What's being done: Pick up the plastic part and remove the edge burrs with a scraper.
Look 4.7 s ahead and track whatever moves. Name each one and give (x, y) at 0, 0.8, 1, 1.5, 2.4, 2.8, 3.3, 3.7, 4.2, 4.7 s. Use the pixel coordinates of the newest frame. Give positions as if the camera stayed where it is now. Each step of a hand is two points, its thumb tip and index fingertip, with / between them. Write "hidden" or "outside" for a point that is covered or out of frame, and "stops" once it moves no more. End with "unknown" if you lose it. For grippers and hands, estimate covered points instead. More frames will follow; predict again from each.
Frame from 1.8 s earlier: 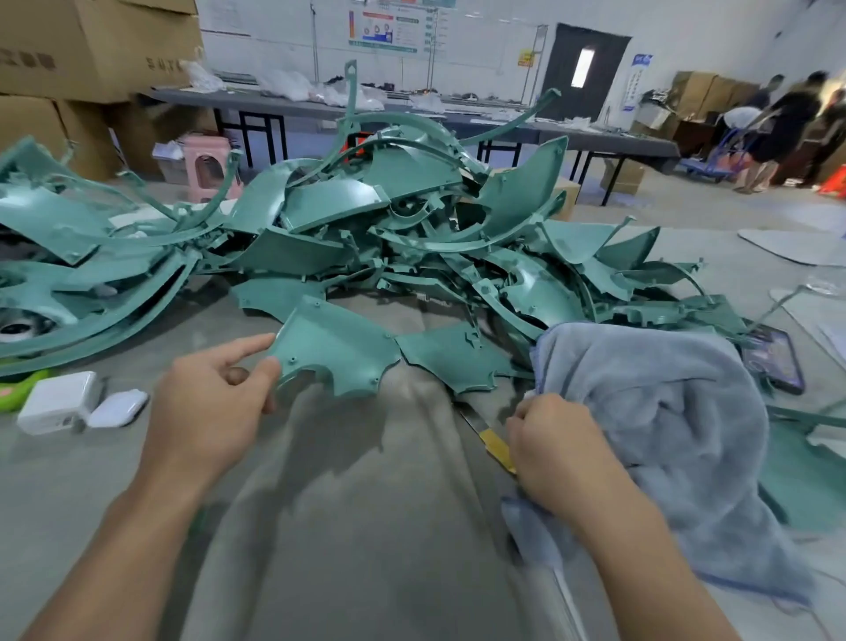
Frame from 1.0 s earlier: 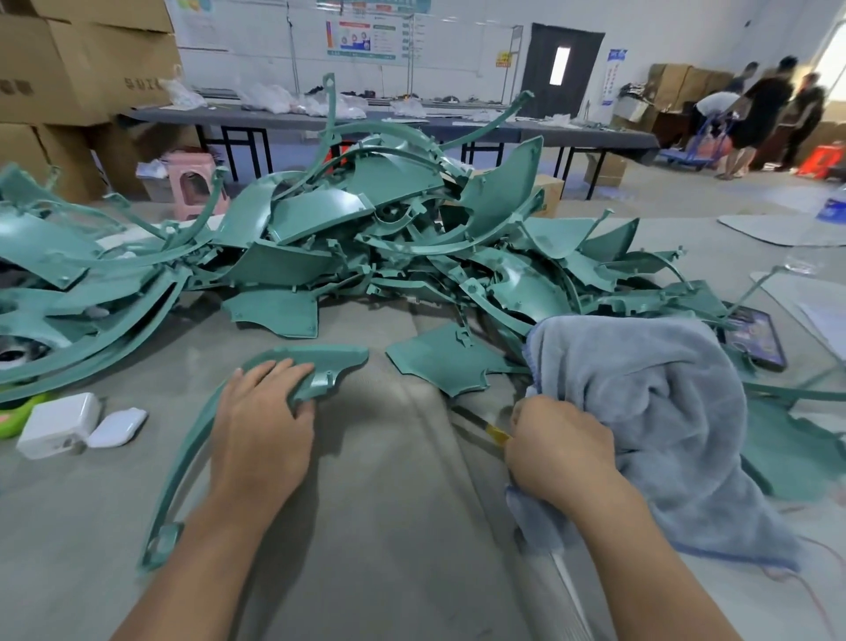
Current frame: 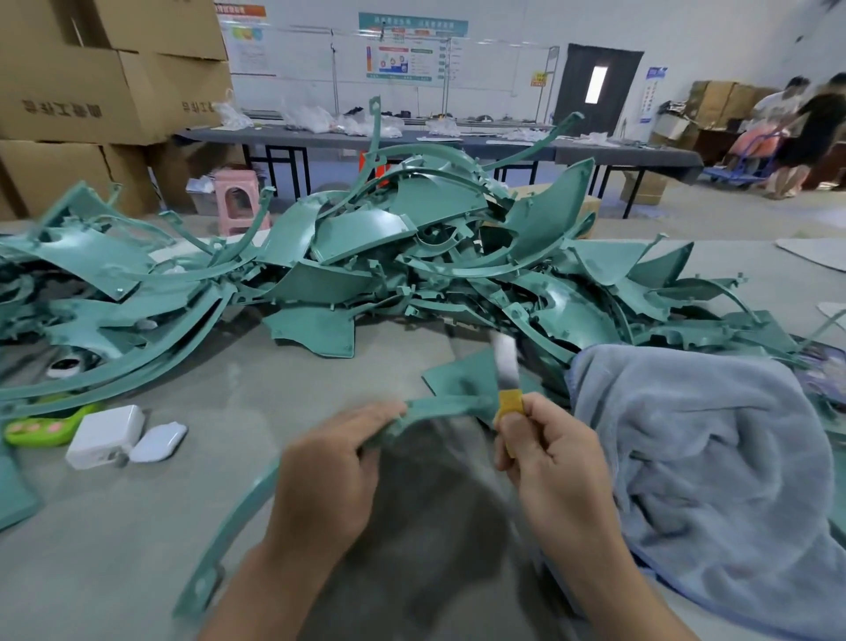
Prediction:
green plastic panel with a long curved arm: (426, 408) (421, 403) (422, 402) (425, 416) (415, 400) (406, 398) (399, 409) (392, 421) (356, 432) (367, 421)
yellow-handled scraper knife: (509, 397) (503, 420) (512, 414) (511, 424) (509, 397) (492, 418) (513, 413) (485, 426) (444, 479) (420, 493)
left hand: (377, 443)/(395, 404) (397, 433)/(399, 399) (395, 427)/(395, 398) (394, 441)/(402, 407) (385, 450)/(373, 352) (447, 479)/(465, 445) (384, 490)/(425, 448) (371, 413)/(314, 390) (334, 422)/(316, 406) (334, 411)/(340, 404)
right hand: (506, 411)/(502, 442) (512, 432)/(534, 457) (514, 429)/(536, 460) (513, 433)/(516, 454) (503, 413)/(489, 416) (484, 431)/(473, 433) (512, 424)/(497, 440) (488, 436)/(477, 455) (450, 479)/(454, 496) (423, 497)/(416, 491)

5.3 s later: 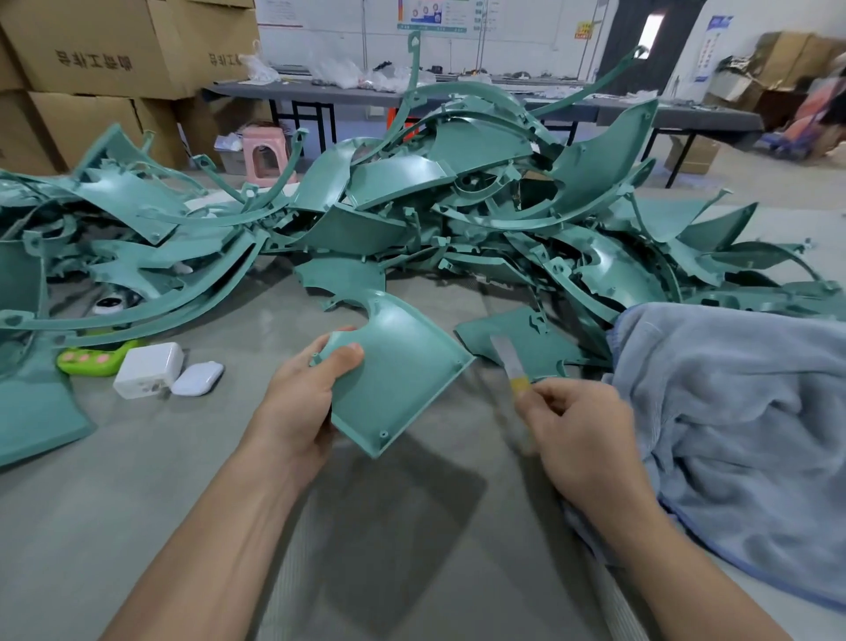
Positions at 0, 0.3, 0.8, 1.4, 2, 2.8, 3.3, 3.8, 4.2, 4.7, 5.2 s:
green plastic panel with a long curved arm: (394, 366) (393, 367) (380, 390) (411, 447) (421, 373) (384, 367) (372, 370) (368, 367) (363, 371) (346, 379) (342, 381)
yellow-handled scraper knife: (520, 383) (469, 418) (532, 380) (530, 384) (475, 385) (414, 456) (453, 413) (526, 385) (526, 381) (488, 381) (530, 382)
left hand: (358, 350)/(365, 332) (357, 349)/(362, 331) (358, 361)/(363, 333) (398, 419)/(417, 373) (407, 373)/(409, 362) (355, 365)/(361, 356) (344, 363)/(348, 354) (339, 363)/(343, 350) (337, 365)/(342, 350) (325, 368)/(321, 357) (317, 368)/(302, 345)
right hand: (513, 391)/(532, 428) (477, 424)/(503, 447) (542, 386)/(552, 422) (516, 402)/(499, 411) (466, 397)/(457, 388) (422, 461)/(421, 453) (461, 415)/(466, 428) (532, 387)/(545, 429) (528, 380)/(541, 420) (491, 389)/(506, 419) (531, 378)/(543, 416)

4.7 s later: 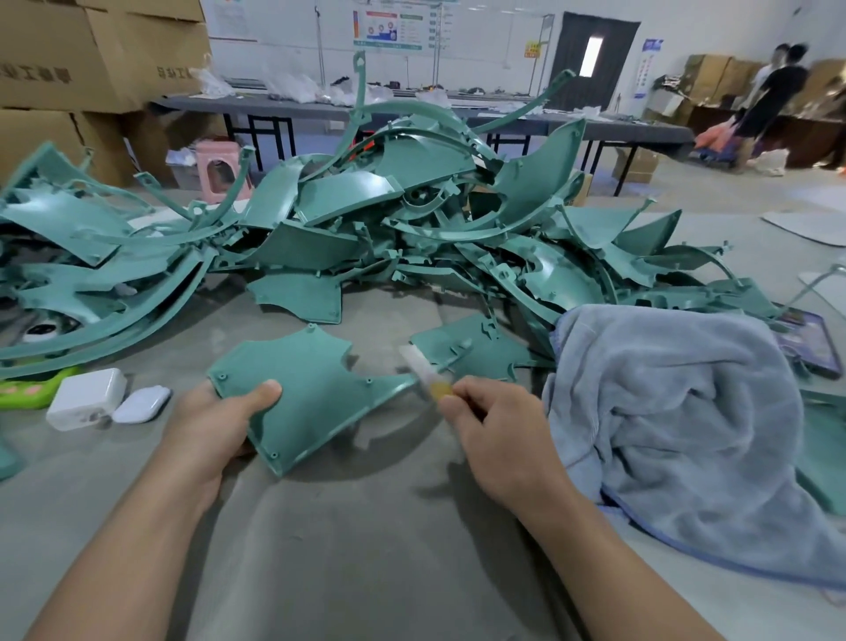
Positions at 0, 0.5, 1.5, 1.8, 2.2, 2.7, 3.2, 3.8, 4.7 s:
green plastic panel with a long curved arm: (301, 394) (296, 397) (378, 407) (377, 410) (380, 446) (355, 505) (349, 515) (343, 514) (355, 510)
yellow-handled scraper knife: (439, 387) (482, 385) (482, 372) (459, 373) (450, 377) (438, 394) (428, 412) (431, 413) (413, 423)
left hand: (278, 384)/(274, 374) (270, 385)/(253, 362) (307, 450)/(373, 406) (364, 418)/(302, 342) (331, 446)/(371, 417) (353, 406)/(328, 446) (354, 421)/(344, 461) (355, 425)/(351, 461) (349, 411)/(321, 450)
right hand: (442, 395)/(458, 423) (483, 382)/(495, 417) (481, 384)/(464, 388) (462, 384)/(448, 407) (453, 385)/(449, 414) (444, 397)/(446, 415) (438, 408)/(442, 421) (442, 410)/(443, 428) (416, 424)/(416, 437)

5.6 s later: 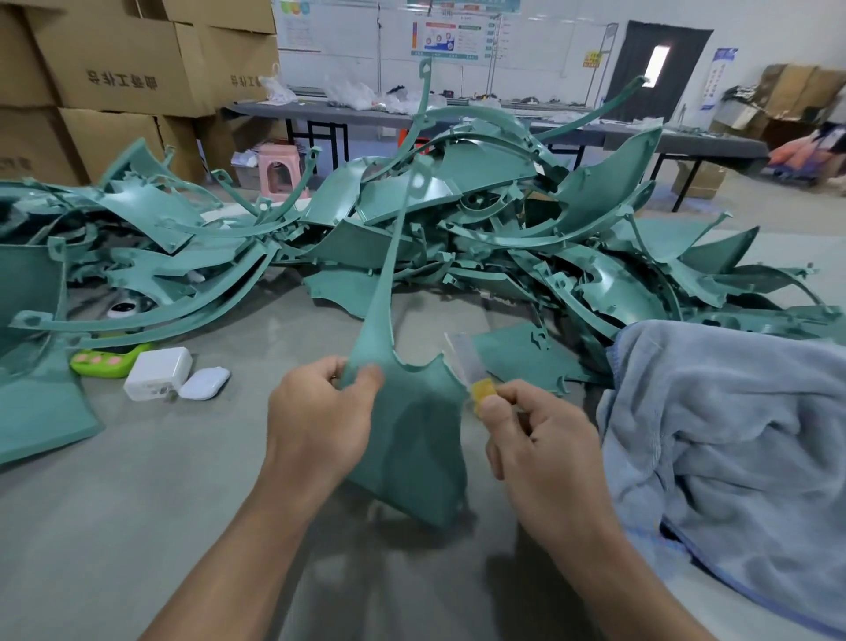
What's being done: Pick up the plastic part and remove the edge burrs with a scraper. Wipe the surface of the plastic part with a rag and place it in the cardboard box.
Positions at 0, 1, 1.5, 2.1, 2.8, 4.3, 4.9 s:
green plastic panel with a long curved arm: (410, 430) (413, 435) (393, 415) (395, 408) (429, 381) (403, 342) (354, 356)
yellow-handled scraper knife: (481, 389) (487, 387) (471, 400) (484, 405) hidden hidden hidden
blue-grey fleece rag: (734, 449) (734, 449) (734, 449) (734, 449) (734, 449) (589, 493) (594, 464)
left hand: (366, 363)/(360, 395) (382, 378)/(378, 395) (361, 367)/(356, 379) (362, 361)/(359, 358) (367, 363)/(399, 348) (362, 340)/(394, 378) (362, 369)/(355, 406)
right hand: (485, 392)/(484, 426) (489, 394)/(498, 433) (476, 403)/(475, 444) (486, 400)/(503, 449) (472, 406)/(462, 417) (370, 447)/(367, 357) (392, 308)/(384, 303)

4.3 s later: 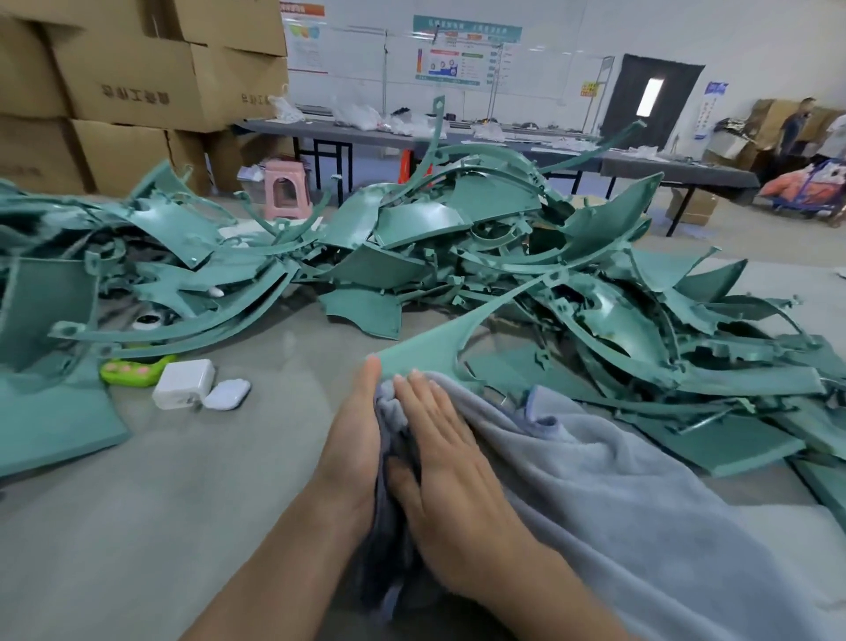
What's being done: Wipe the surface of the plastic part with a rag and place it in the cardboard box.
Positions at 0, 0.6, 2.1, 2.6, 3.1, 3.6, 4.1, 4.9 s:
green plastic panel with a long curved arm: (423, 359) (380, 371) (426, 418) (369, 406) (417, 404) (400, 498) (443, 506) (449, 486)
blue-grey fleece rag: (595, 502) (597, 475) (554, 436) (587, 486) (591, 491) (571, 451) (504, 445) (552, 473)
left hand: (385, 356)/(415, 392) (387, 383)/(381, 417) (401, 372)/(407, 376) (383, 405)/(403, 402) (397, 405)/(413, 423) (397, 454)/(440, 398) (412, 504)/(457, 455) (421, 474)/(457, 437)
right hand: (391, 456)/(390, 372) (412, 328)/(404, 323) (568, 349)/(571, 344) (408, 412)/(409, 391) (389, 490)/(385, 463) (430, 372)/(414, 365) (456, 365)/(463, 380) (462, 360)/(455, 361)

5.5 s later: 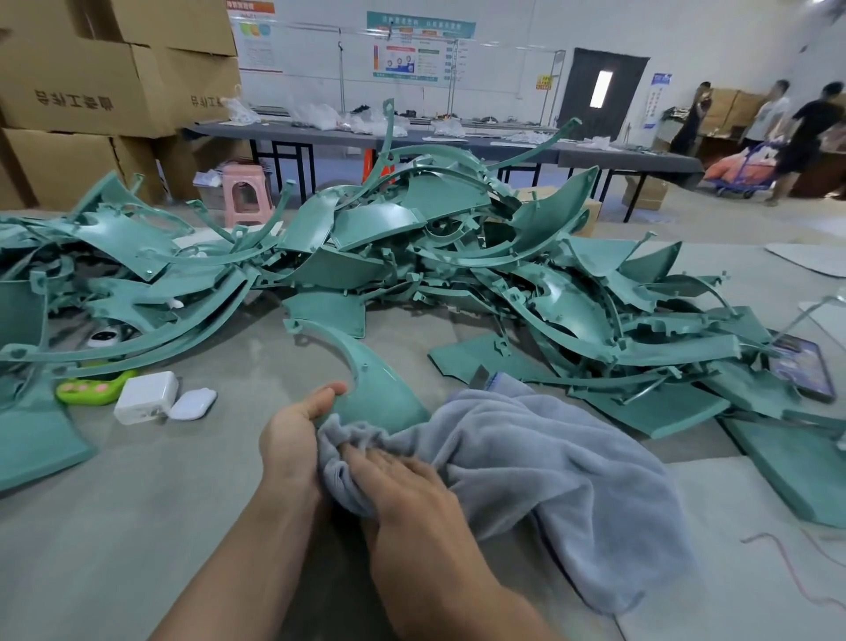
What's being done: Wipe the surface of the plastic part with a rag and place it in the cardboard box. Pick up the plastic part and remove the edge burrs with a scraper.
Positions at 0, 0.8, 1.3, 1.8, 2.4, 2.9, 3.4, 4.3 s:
green plastic panel with a long curved arm: (383, 403) (483, 448) (836, 602) hidden hidden hidden hidden hidden
blue-grey fleece rag: (542, 469) (677, 467) stops
left hand: (334, 393)/(354, 395) (468, 380)/(494, 359) (715, 520)/(726, 470) outside unknown
right hand: (343, 478)/(329, 431) (465, 397)/(452, 390) (766, 587)/(717, 538) outside unknown

